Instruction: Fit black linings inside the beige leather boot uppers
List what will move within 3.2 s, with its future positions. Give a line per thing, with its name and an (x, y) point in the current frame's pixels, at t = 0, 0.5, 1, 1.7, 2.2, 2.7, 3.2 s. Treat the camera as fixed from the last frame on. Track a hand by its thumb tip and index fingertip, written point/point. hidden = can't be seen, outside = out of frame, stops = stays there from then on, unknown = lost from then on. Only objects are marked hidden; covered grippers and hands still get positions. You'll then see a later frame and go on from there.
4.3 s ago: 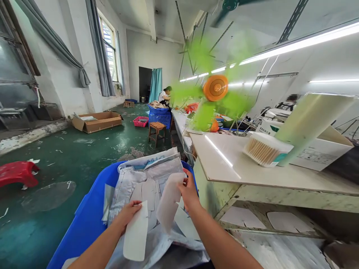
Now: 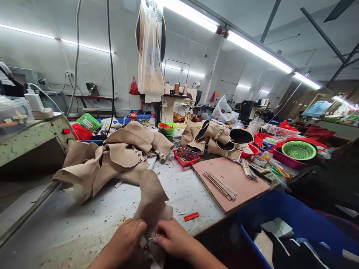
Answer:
beige leather boot upper with buckle strap: (151, 213) (146, 226) (147, 224) (142, 215) (135, 204) (127, 208) (138, 233)
left hand: (139, 234)/(143, 239) (137, 252)/(138, 248) (145, 244)/(148, 240) (119, 222)/(117, 220) unknown
right hand: (154, 242)/(156, 241) (154, 234)/(156, 237) (149, 253)/(151, 253) (183, 199)/(183, 200) (158, 179)/(160, 178) (165, 188)/(160, 188) (151, 229)/(151, 229)

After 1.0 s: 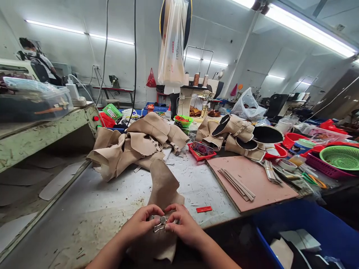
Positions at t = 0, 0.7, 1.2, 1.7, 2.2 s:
beige leather boot upper with buckle strap: (163, 205) (159, 196) (155, 185) (146, 188) (155, 211)
left hand: (161, 221)/(163, 219) (138, 199)/(136, 197) unknown
right hand: (163, 229)/(166, 230) (200, 188)/(198, 189) (176, 167)/(177, 166) (183, 176)/(176, 175) (166, 210)/(166, 210)

